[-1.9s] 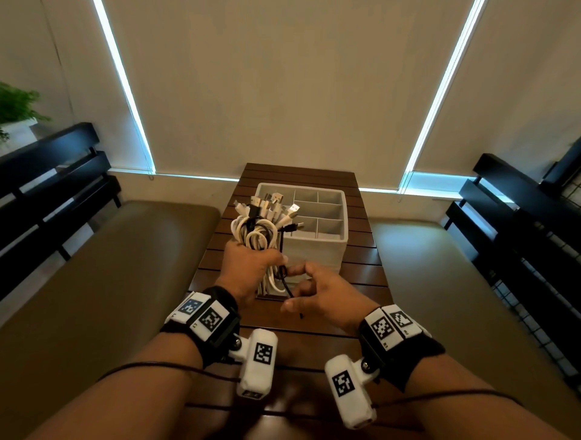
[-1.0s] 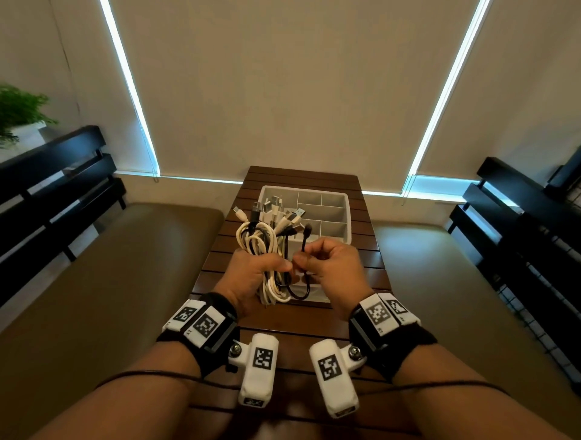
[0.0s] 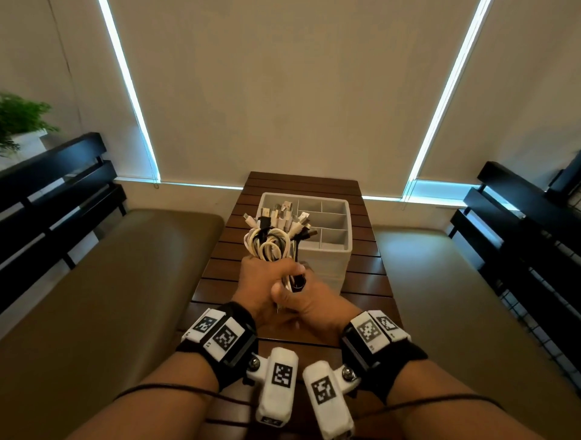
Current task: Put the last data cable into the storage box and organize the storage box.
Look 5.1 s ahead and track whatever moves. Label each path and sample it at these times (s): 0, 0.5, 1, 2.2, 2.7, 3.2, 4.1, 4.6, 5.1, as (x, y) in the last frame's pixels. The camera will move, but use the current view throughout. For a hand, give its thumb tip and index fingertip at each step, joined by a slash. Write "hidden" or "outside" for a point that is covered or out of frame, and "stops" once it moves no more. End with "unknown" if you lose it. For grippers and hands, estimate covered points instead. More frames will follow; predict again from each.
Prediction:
bundle of white and black data cables: (275, 248) (273, 248) (270, 254) (254, 285) (253, 324) (252, 329) (276, 318) (290, 311) (297, 336)
white storage box with compartments: (309, 238) (309, 238) (309, 238) (298, 244) (291, 280) stops
translucent plastic drawer: (316, 262) (316, 262) (316, 262) (316, 262) (316, 262) (275, 322) (279, 342) (281, 353) (281, 353)
left hand: (300, 267)/(297, 266) (295, 267)/(289, 254) (292, 279)/(292, 268) (279, 286)/(277, 285) (280, 316)/(276, 316) (277, 317)/(270, 313) unknown
right hand: (266, 280)/(270, 273) (283, 311)/(284, 257) (273, 319)/(284, 266) (344, 234)/(345, 227) (346, 274)/(347, 274) stops

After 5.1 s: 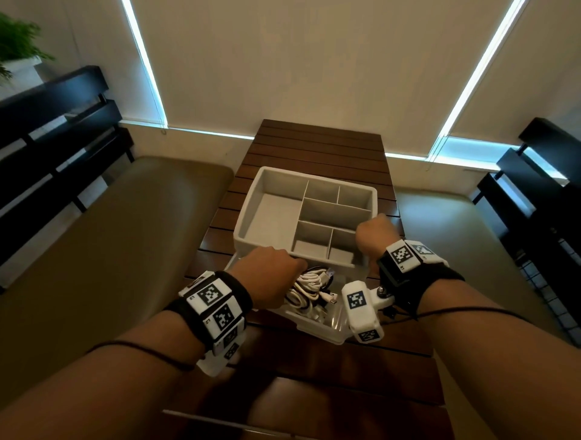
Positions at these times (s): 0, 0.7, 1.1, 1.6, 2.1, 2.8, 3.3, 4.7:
bundle of white and black data cables: (309, 289) (302, 294) (305, 293) (311, 272) hidden hidden hidden hidden
translucent plastic drawer: (292, 299) (292, 299) (292, 299) (303, 285) (306, 273) (303, 276) (299, 273) (303, 278)
left hand: (285, 286)/(296, 271) (292, 317)/(303, 265) (274, 330)/(306, 289) (282, 300)/(299, 277) (287, 268)/(282, 261) (280, 271)/(283, 263) (272, 268)/(253, 234) (252, 271)/(252, 244)
right hand: (366, 229)/(372, 225) (301, 296)/(312, 249) (304, 290)/(312, 251) (308, 280)/(314, 253) (317, 267)/(317, 255) (317, 270)/(318, 256) (316, 267)/(317, 254) (345, 287)/(363, 260)

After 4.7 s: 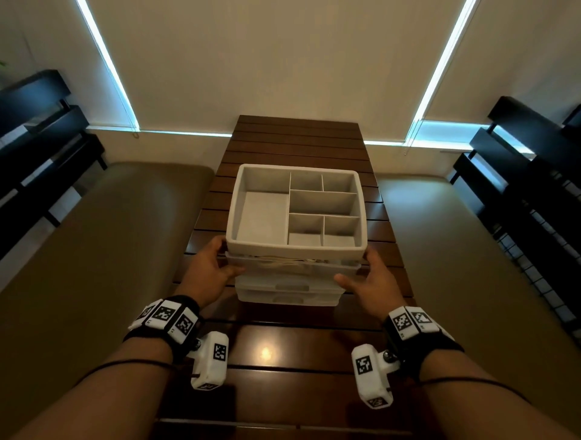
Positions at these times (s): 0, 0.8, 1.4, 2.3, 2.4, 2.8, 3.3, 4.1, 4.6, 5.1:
left hand: (242, 269)/(239, 243) (273, 261)/(238, 242) (266, 263)/(237, 243) (265, 276)/(265, 259) (266, 277)/(273, 259) (262, 275)/(271, 266) (264, 266)/(262, 251) (253, 255)/(236, 251) (251, 258)/(232, 256) (249, 258)/(233, 254)
right hand: (336, 276)/(351, 248) (328, 262)/(359, 259) (325, 280)/(366, 247) (318, 304)/(308, 264) (315, 300)/(302, 261) (310, 281)/(305, 269) (306, 274)/(308, 250) (344, 279)/(350, 248) (345, 270)/(360, 266) (346, 268)/(351, 259)

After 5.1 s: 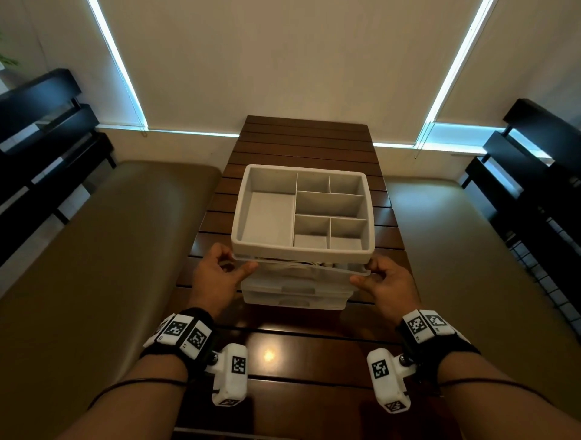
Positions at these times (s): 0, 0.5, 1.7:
white storage box with compartments: (302, 235) (302, 236) (306, 204)
translucent plastic drawer: (300, 276) (299, 277) (303, 233)
left hand: (253, 265)/(236, 261) (253, 265)/(235, 248) (257, 205)/(250, 191)
right hand: (352, 278)/(358, 269) (352, 279)/(374, 265) (353, 213)/(358, 194)

